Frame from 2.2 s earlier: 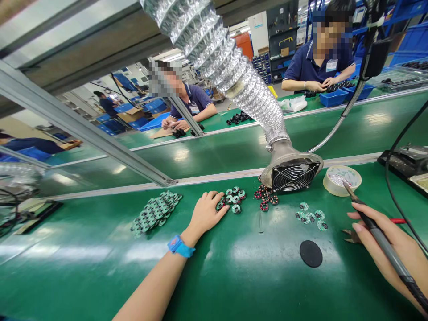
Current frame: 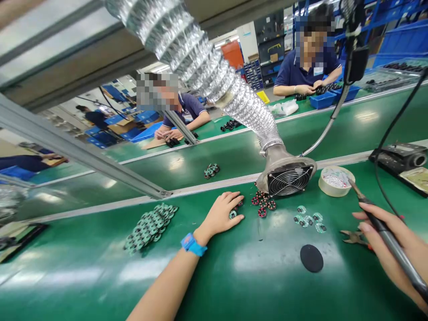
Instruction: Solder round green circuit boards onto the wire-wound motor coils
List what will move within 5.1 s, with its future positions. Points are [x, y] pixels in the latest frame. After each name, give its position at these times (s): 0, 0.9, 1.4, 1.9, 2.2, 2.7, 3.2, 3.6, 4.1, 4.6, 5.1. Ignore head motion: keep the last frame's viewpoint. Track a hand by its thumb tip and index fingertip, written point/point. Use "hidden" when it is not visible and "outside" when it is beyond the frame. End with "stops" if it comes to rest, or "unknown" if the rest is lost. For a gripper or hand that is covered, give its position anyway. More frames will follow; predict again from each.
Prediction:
soldering iron: [387, 236] [382, 241] [384, 238] [387, 235] [391, 236] [390, 245] [340, 285] [345, 295] [338, 305] [339, 315] [343, 315]
bunch of coils with green boards: [235, 209] [231, 201] [235, 159] [194, 205] stops
copper wire-wound motor coil: hidden hidden hidden hidden hidden [271, 209] [298, 251] [309, 271] [313, 281] [310, 282] [316, 282]
left hand: [243, 216]/[244, 198] [238, 201]/[238, 195] [239, 163]/[237, 158] [253, 186]/[257, 176] [263, 193]/[273, 190] [273, 218]/[275, 209] [302, 254]/[299, 259] [300, 269]/[295, 269] [294, 256]/[293, 279] [305, 285]/[297, 300] [302, 283]/[293, 299]

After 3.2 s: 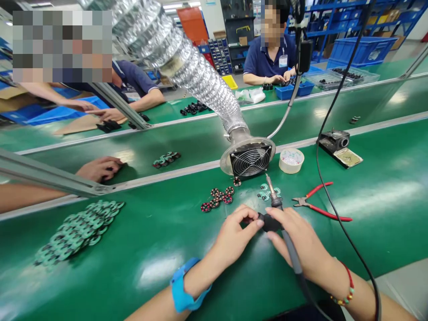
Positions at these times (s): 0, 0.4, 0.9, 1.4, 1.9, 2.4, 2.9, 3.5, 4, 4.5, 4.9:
soldering iron: [286, 234] [288, 239] [283, 247] [284, 255] [287, 254] [287, 254] [292, 245] [282, 221] [295, 206] [286, 204] [290, 203]
copper wire-wound motor coil: [258, 219] [265, 231] [268, 238] [266, 239] [271, 238] [270, 239] [275, 234] [268, 220] stops
left hand: [261, 220]/[259, 225] [258, 231]/[254, 233] [253, 222]/[252, 241] [261, 241]/[254, 254] [259, 241]/[251, 254] [256, 239]/[250, 250] [246, 226]/[244, 236] [261, 232]/[260, 229] [262, 234]/[260, 237] [269, 230]/[274, 218] [271, 227]/[269, 221]
right hand: [272, 229]/[264, 212] [271, 238]/[265, 217] [267, 245]/[260, 230] [265, 246]/[260, 232] [271, 247]/[264, 234] [271, 246]/[264, 235] [275, 241]/[268, 230] [274, 224]/[266, 212] [286, 202]/[277, 194] [280, 206]/[272, 192] [278, 210]/[274, 192]

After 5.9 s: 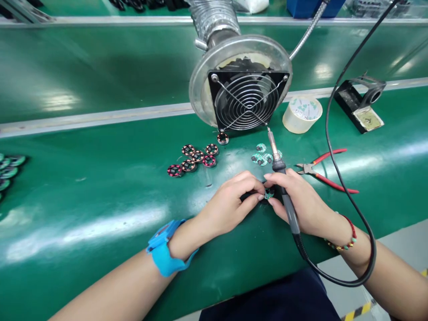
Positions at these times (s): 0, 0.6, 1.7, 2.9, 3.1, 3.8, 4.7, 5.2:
soldering iron: [285, 192] [285, 197] [332, 230] [329, 234] [326, 232] [286, 205] [289, 221] [299, 212]
right hand: [273, 198]/[263, 180] [273, 191]/[263, 177] [306, 227]/[308, 215] [300, 229]/[304, 212] [297, 228]/[300, 213] [273, 199]/[261, 178] [275, 216]/[262, 195] [284, 204]/[275, 182]

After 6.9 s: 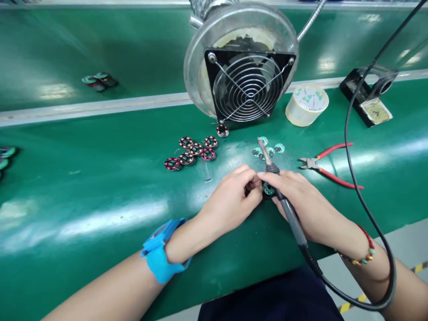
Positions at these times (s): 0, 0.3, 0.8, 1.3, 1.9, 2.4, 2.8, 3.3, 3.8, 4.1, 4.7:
soldering iron: [284, 202] [284, 195] [286, 201] [291, 210] [322, 212] [296, 212] [310, 212] [338, 211] [342, 209] [298, 201] [298, 198]
round green circuit board: [268, 188] [270, 189] [272, 189] [272, 190] [271, 186] [269, 185] [271, 186] [271, 186] [270, 186] [270, 187] [278, 190]
left hand: [256, 187]/[257, 195] [261, 188]/[257, 190] [260, 190]/[261, 196] [258, 187]/[261, 194] [255, 189]/[259, 195] [255, 188]/[259, 195] [254, 188]/[257, 196] [254, 188]/[257, 196] [254, 188]/[257, 196] [255, 188]/[257, 195] [270, 194]/[278, 184]
right hand: [278, 196]/[257, 176] [271, 192]/[260, 176] [272, 194]/[262, 176] [278, 203]/[264, 186] [294, 198]/[290, 178] [281, 203]/[267, 184] unknown

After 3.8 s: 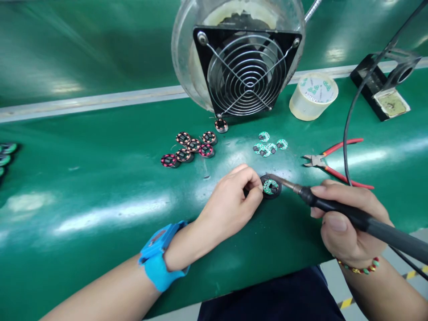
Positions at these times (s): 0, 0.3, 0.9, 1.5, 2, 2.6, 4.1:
soldering iron: [353, 217] [301, 202] [302, 200] [309, 207] [293, 205] [314, 196] [295, 206]
copper wire-wound motor coil: [270, 189] [269, 189] [269, 186] [269, 190] [266, 191] [154, 128] [147, 129]
round green circuit board: [270, 186] [270, 187] [279, 190] [282, 196] [270, 193] [146, 126] [137, 125]
red wire-wound motor coil: [170, 160] [170, 160] [170, 160] [170, 160] [170, 160] [170, 160] [275, 197]
left hand: [255, 186]/[258, 195] [255, 187]/[257, 194] [271, 194]/[280, 183] [273, 186]/[280, 180] [273, 183]/[286, 184] [145, 123]/[155, 120] [273, 197]/[262, 209]
right hand: [321, 218]/[316, 188] [279, 195]/[274, 167] [280, 197]/[276, 174] [284, 205]/[277, 186] [274, 198]/[263, 178] [287, 195]/[295, 165] [274, 208]/[268, 187]

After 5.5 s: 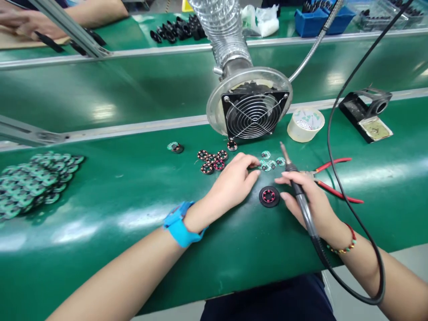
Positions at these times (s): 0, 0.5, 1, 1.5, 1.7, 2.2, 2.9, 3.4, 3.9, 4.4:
soldering iron: [300, 198] [302, 195] [309, 199] [283, 211] [284, 206] [285, 206] [282, 206] [283, 208] [322, 227] [321, 234]
round green circuit board: [259, 164] [270, 177] [288, 190] [262, 205] [264, 201] [266, 197] stops
left hand: [258, 171]/[260, 167] [269, 177]/[264, 177] [269, 208]/[275, 186] [257, 204]/[266, 200] [254, 203]/[264, 193] [255, 197]/[257, 198] [264, 196]/[265, 202] [261, 192]/[263, 198] stops
right hand: [282, 195]/[279, 176] [283, 193]/[281, 174] [285, 198]/[290, 172] [267, 212]/[258, 188] [269, 207]/[261, 186] [269, 205]/[261, 186] [271, 200]/[260, 187] [271, 205]/[261, 188] [304, 229]/[305, 207] [294, 232]/[296, 214]

